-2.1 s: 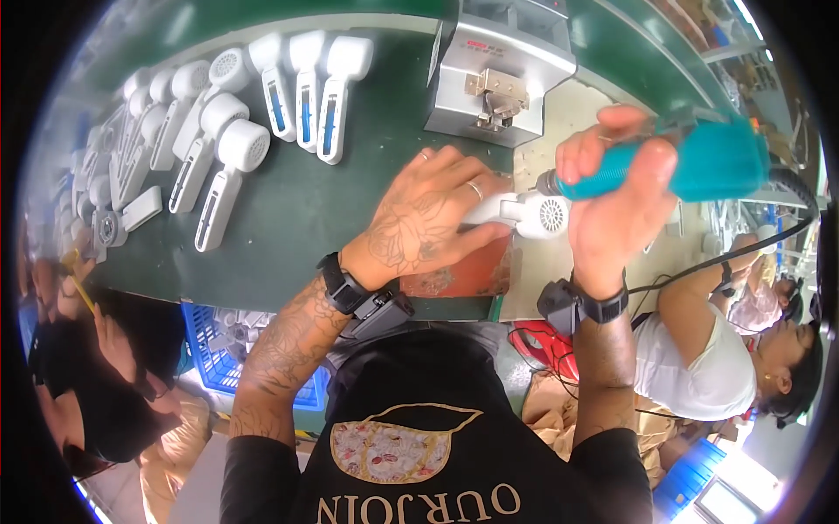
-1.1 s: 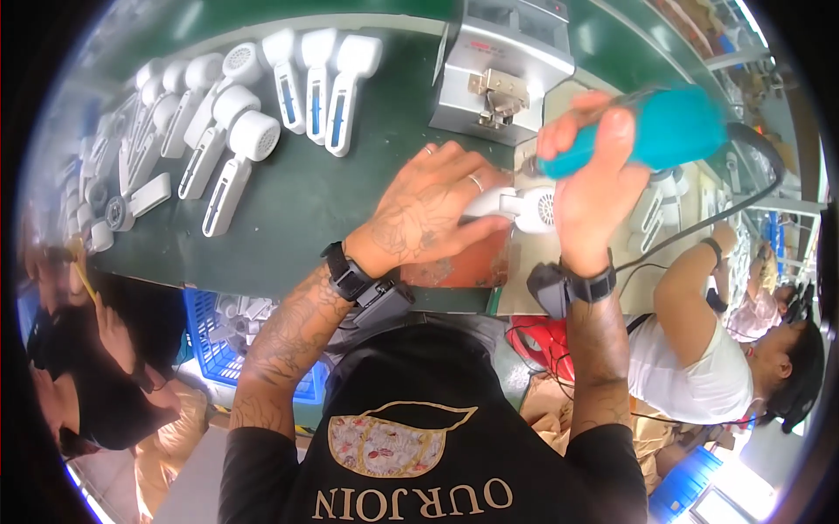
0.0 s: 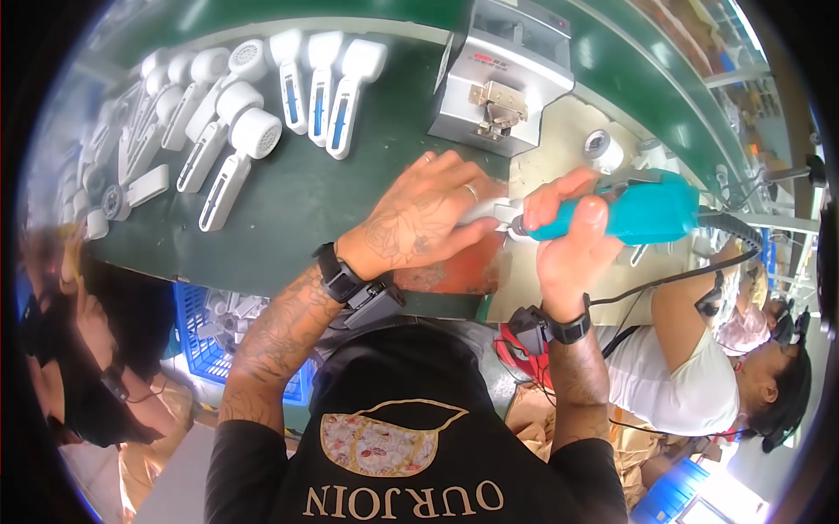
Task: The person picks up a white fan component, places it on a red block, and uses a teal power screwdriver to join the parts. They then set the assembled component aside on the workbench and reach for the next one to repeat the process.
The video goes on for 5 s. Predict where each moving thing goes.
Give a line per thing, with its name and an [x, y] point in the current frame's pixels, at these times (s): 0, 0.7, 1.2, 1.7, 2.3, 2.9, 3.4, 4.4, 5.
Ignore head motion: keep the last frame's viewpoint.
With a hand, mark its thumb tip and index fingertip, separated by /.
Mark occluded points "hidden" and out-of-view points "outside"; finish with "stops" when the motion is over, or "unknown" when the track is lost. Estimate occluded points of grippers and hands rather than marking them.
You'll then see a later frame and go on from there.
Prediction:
teal power screwdriver: [613, 214] [680, 301] [645, 296] [647, 321] [648, 353] [666, 276] [634, 229] [664, 159] [604, 113]
white handheld fan: [503, 215] [472, 241] [157, 156] hidden hidden hidden hidden hidden hidden
white handheld fan: [600, 156] [600, 156] [600, 156] [600, 156] [606, 175] [524, 232] [502, 236] [515, 224] [512, 225]
left hand: [483, 222]/[498, 192] [454, 250]/[452, 218] [136, 167]/[182, 152] [198, 101]/[220, 92] [607, 192]/[582, 167] [498, 243]/[508, 215] [498, 247]/[501, 217] [499, 226]/[501, 198] [506, 236]/[510, 201]
right hand: [594, 212]/[562, 183] [712, 298]/[672, 261] [670, 297]/[624, 262] [650, 321]/[616, 277] [637, 365]/[615, 309] [685, 294]/[636, 229] [645, 241]/[584, 180] [665, 141]/[604, 101] [585, 98]/[559, 93]

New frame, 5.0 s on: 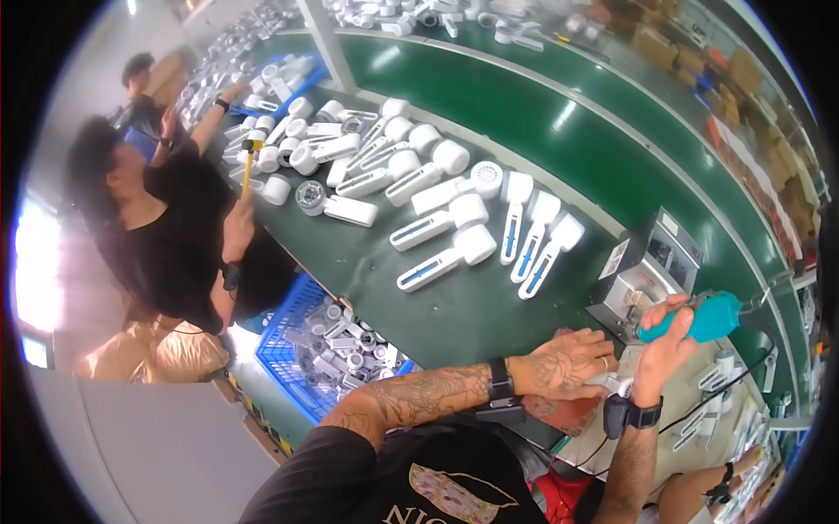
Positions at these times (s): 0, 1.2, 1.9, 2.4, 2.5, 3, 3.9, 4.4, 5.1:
teal power screwdriver: [692, 321] [681, 363] [700, 339] [681, 398] [681, 402] [675, 395] [691, 454] [669, 439] [670, 444]
white handheld fan: [608, 383] [605, 374] [605, 375] [609, 376] [609, 378] [609, 368] [489, 231] hidden hidden
left hand: [598, 389]/[610, 366] [593, 381]/[603, 361] [589, 374]/[603, 358] [588, 378]/[604, 362] [588, 379]/[603, 363] [588, 375]/[610, 355] [480, 258]/[475, 229] [411, 154]/[372, 122] [575, 400]/[573, 387]
right hand: [684, 309]/[670, 300] [673, 351]/[654, 346] [692, 325]/[671, 314] [670, 392]/[659, 366] [671, 395]/[658, 370] [652, 386]/[643, 376] [696, 450]/[685, 433] [669, 433]/[666, 412] [662, 438]/[663, 417]

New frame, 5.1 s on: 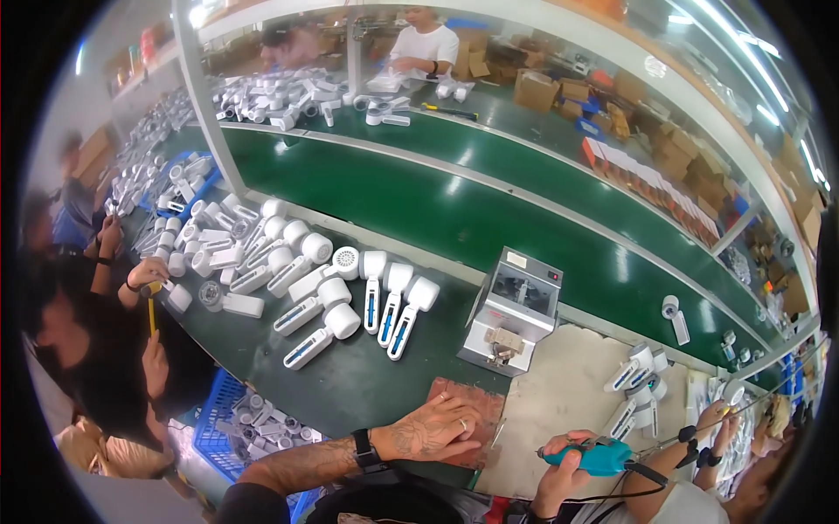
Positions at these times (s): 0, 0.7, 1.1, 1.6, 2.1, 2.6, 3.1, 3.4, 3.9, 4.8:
teal power screwdriver: [590, 457] [621, 500] [611, 501] [602, 477] [610, 456] [564, 339] [575, 371] [569, 386] [562, 383] [577, 388]
white handheld fan: [629, 369] [629, 369] [636, 365] [595, 407] [500, 417] stops
left hand: [476, 443]/[469, 431] [607, 409]/[603, 397] [628, 383]/[626, 360] [588, 413]/[592, 396] [488, 424]/[497, 407] [484, 419]/[496, 399] stops
right hand: [574, 454]/[576, 435] [603, 495]/[607, 474] [584, 495]/[598, 477] [584, 474]/[595, 447] [619, 467]/[592, 424] [545, 326]/[533, 322] [551, 359]/[539, 347] [551, 381]/[542, 364] [540, 378]/[531, 377] [556, 378]/[540, 367]

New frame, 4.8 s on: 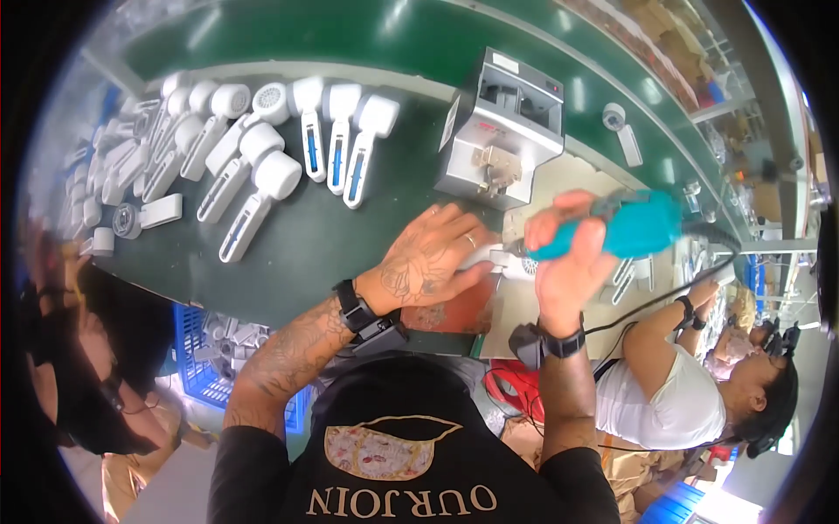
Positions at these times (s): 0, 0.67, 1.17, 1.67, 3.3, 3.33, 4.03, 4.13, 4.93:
teal power screwdriver: [608, 229] [587, 254] [641, 333] [605, 341] [615, 194] [607, 177] [599, 222] [596, 226] [599, 205]
white handheld fan: [496, 258] [491, 256] [462, 306] hidden hidden hidden hidden hidden hidden
white handheld fan: hidden hidden [599, 238] [599, 238] [496, 271] [494, 267] stops
left hand: [477, 269]/[489, 245] [478, 266]/[486, 241] [449, 320]/[458, 289] [145, 184]/[140, 151] [483, 282]/[491, 249] stops
right hand: [585, 215]/[551, 199] [563, 248]/[543, 240] [676, 342]/[640, 312] [602, 346]/[580, 309] [611, 182]/[567, 165] [598, 161]/[558, 150] [577, 201]/[551, 193] [578, 212]/[552, 203] [582, 183]/[553, 181]

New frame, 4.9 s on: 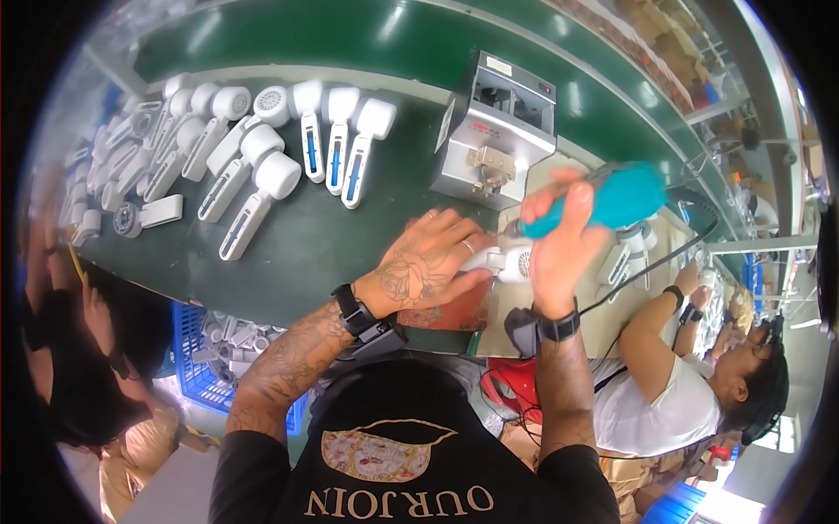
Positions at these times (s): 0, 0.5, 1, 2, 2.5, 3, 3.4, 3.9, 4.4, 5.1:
teal power screwdriver: [598, 204] [568, 156] [593, 265] [632, 319] [612, 341] [617, 361] [618, 334] [614, 296] [597, 283] [598, 282]
white handheld fan: [493, 261] [488, 261] [492, 265] [215, 157] hidden hidden hidden hidden hidden hidden
white handheld fan: [619, 232] [619, 232] [619, 232] [619, 232] [619, 232] [610, 205] [606, 249] [510, 273] [495, 280] [498, 281]
left hand: [482, 275]/[491, 243] [476, 274]/[488, 243] [475, 273]/[490, 244] [228, 183]/[223, 163] [350, 116]/[334, 79] [606, 224]/[594, 202] [563, 254]/[566, 236] [478, 290]/[491, 266] [479, 294]/[487, 265] [481, 291]/[473, 272]
right hand: [581, 182]/[553, 180] [544, 142]/[524, 144] [576, 257]/[553, 234] [663, 328]/[625, 296] [606, 351]/[589, 303] [609, 379]/[592, 328] [609, 340]/[589, 301] [622, 314]/[573, 252] [595, 297]/[555, 241] [588, 298]/[555, 235]

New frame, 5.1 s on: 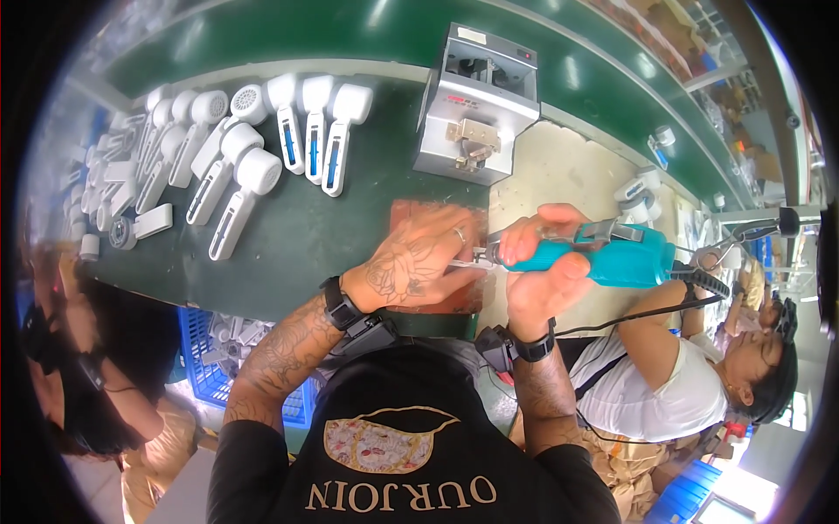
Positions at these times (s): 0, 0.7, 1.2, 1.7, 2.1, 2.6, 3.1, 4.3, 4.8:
teal power screwdriver: [593, 255] [596, 246] [580, 113] [586, 164] [582, 205] [577, 196] [550, 111] [569, 234] [632, 315]
white handheld fan: [480, 259] [480, 254] [474, 244] [485, 245] [482, 245] [482, 243] [469, 245] [469, 241] [239, 152]
left hand: [472, 270]/[462, 251] [474, 265]/[480, 240] [475, 261]/[479, 226] [473, 257]/[477, 224] [472, 259]/[474, 229] [472, 257]/[475, 225] [464, 257]/[477, 226] [463, 253]/[474, 221] [247, 188]/[231, 166]
right hand: [580, 273]/[544, 206] [593, 261]/[546, 199] [559, 96]/[525, 94] [562, 145]/[528, 139] [561, 198]/[536, 183] [548, 185]/[526, 184] [524, 98]/[503, 99] [531, 233]/[524, 220] [652, 334]/[608, 279]

